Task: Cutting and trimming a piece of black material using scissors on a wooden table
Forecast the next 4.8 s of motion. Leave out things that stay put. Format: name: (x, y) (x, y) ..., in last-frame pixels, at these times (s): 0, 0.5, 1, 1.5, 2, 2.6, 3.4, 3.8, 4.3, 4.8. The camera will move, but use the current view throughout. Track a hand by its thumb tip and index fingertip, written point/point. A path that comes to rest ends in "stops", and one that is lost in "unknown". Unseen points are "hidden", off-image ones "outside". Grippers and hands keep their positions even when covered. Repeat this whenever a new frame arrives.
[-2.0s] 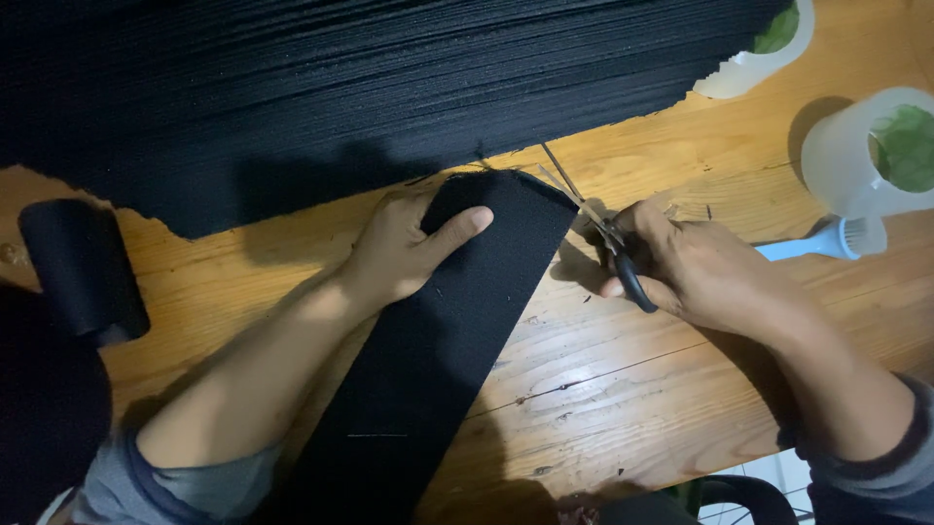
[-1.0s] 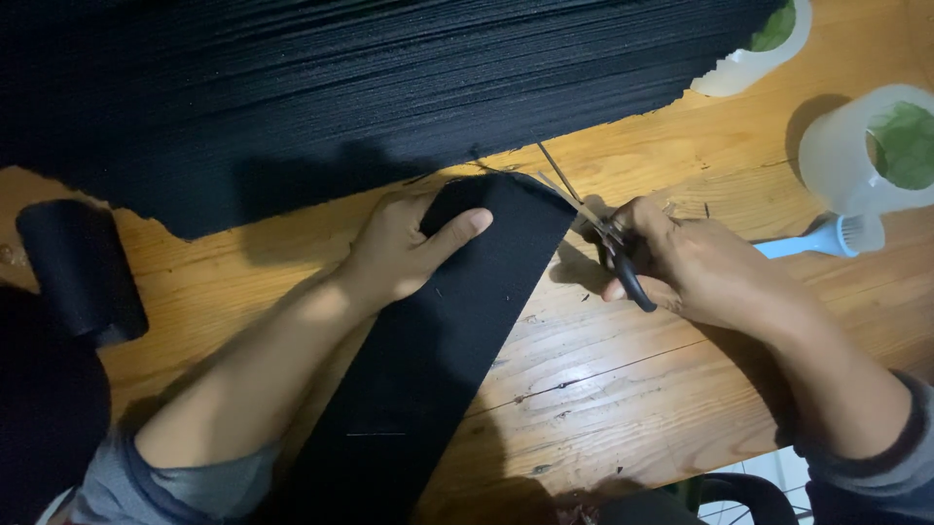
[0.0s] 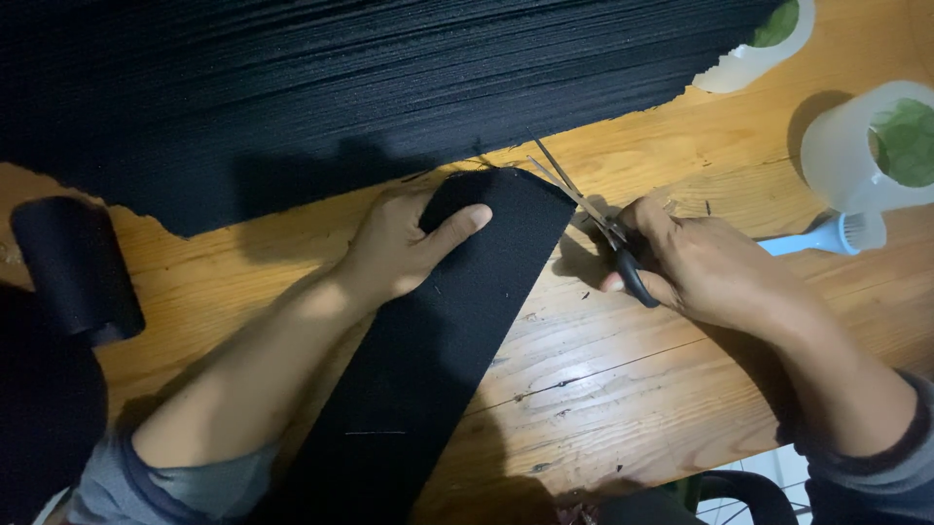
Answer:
black-handled scissors: (604, 227) (602, 226) (604, 226) (605, 226) (606, 225) (633, 207) (614, 226) stops
left hand: (480, 210)/(484, 186) (483, 211)/(487, 197) (480, 212)/(457, 229) (482, 212)/(484, 192) (480, 211)/(481, 202) (481, 210)/(442, 230) (481, 215)/(483, 212) (485, 217)/(493, 206) (484, 217)/(465, 231) (483, 217)/(468, 228)
right hand: (610, 290)/(648, 244) (613, 282)/(635, 236) (608, 291)/(643, 236) (610, 290)/(645, 238) (615, 289)/(642, 234) (646, 266)/(664, 225) (621, 296)/(660, 239) (614, 303)/(647, 240) (618, 297)/(656, 238) (613, 296)/(650, 238)

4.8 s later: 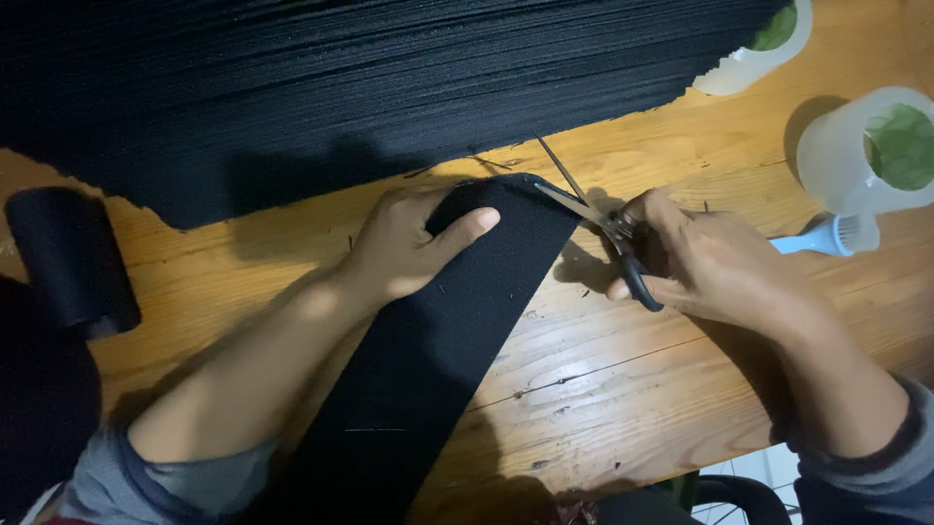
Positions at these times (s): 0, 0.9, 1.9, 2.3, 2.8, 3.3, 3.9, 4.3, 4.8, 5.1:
black-handled scissors: (609, 226) (604, 227) (589, 235) (588, 235) stops
long black fabric strip: (429, 343) (426, 339) (428, 372) (424, 375) (419, 367) stops
left hand: (487, 214)/(471, 225) (486, 209)/(487, 206) (483, 216)/(473, 216) (482, 226)/(469, 201) (477, 219)/(466, 220) stops
right hand: (613, 295)/(651, 238) (607, 295)/(646, 233) (592, 296)/(615, 245) (591, 292)/(616, 242) (588, 291)/(611, 239) (586, 289)/(611, 233) (581, 288)/(607, 239) (584, 284)/(610, 236) (583, 288)/(610, 234) (584, 280)/(614, 243)

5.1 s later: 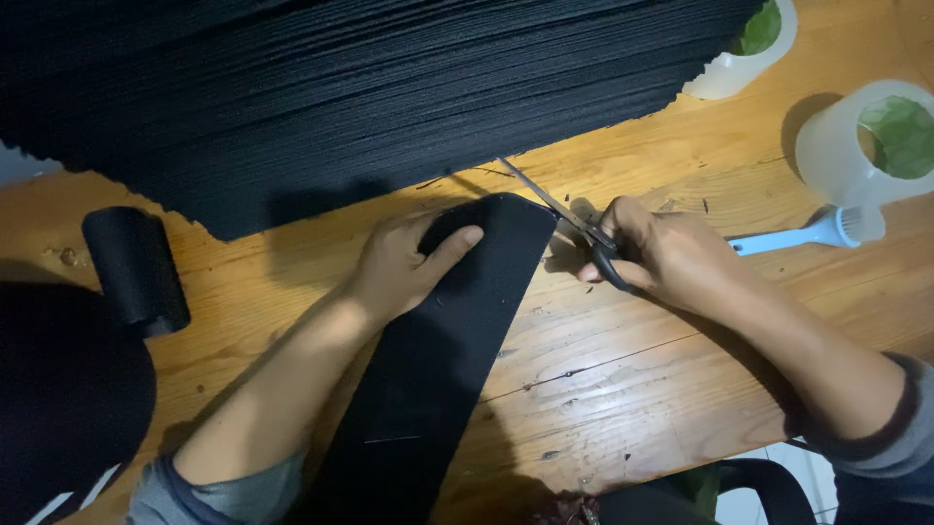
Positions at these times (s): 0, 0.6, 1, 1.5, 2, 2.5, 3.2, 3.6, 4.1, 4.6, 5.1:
black-handled scissors: (585, 230) (608, 214) (593, 231) (586, 231) stops
right hand: (586, 277)/(614, 242) (613, 276)/(649, 223) (599, 297)/(623, 232) (595, 295)/(619, 235) (591, 295)/(622, 235) (590, 293)/(612, 234) (592, 284)/(611, 230) (594, 287)/(612, 233) (587, 285)/(610, 234) (582, 287)/(607, 233) (582, 289)/(607, 240)

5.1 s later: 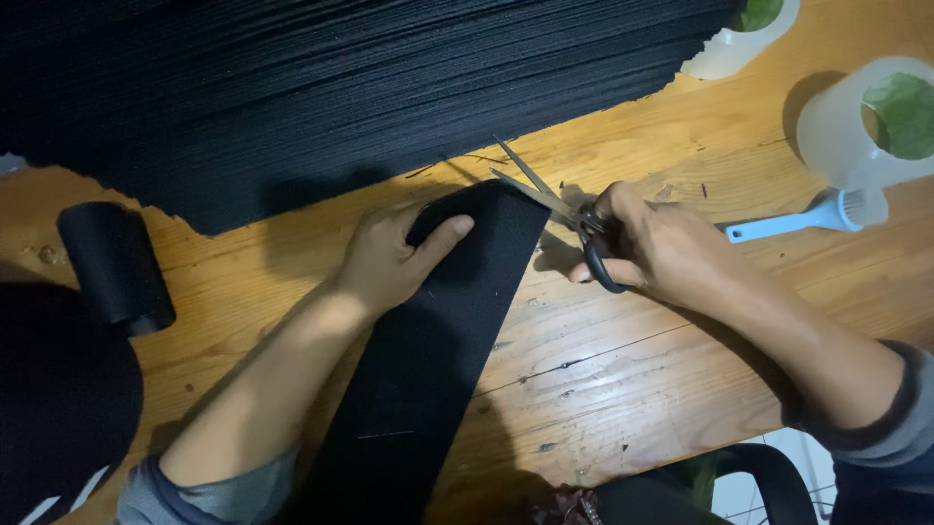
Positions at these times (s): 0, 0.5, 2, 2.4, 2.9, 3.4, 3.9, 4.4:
black-handled scissors: (578, 219) (616, 180) (576, 222) stops
left hand: (471, 211)/(465, 200) (467, 225)/(474, 195) (461, 219)/(469, 196) (462, 220)/(469, 196) (461, 218)/(466, 195) (461, 219)/(464, 181) (462, 222)/(468, 192) (463, 221)/(468, 197)
right hand: (578, 278)/(604, 228) (607, 245)/(645, 200) (585, 290)/(614, 226) (582, 285)/(613, 221) stops

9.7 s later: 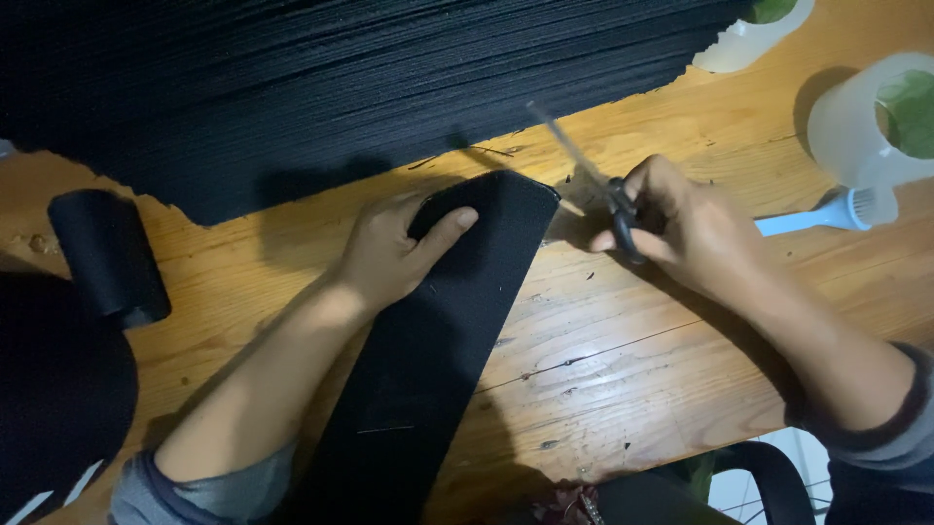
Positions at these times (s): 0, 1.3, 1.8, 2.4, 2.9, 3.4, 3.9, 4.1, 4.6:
black-handled scissors: (604, 185) (584, 213) stops
right hand: (600, 250)/(633, 211) (593, 282)/(630, 224) stops

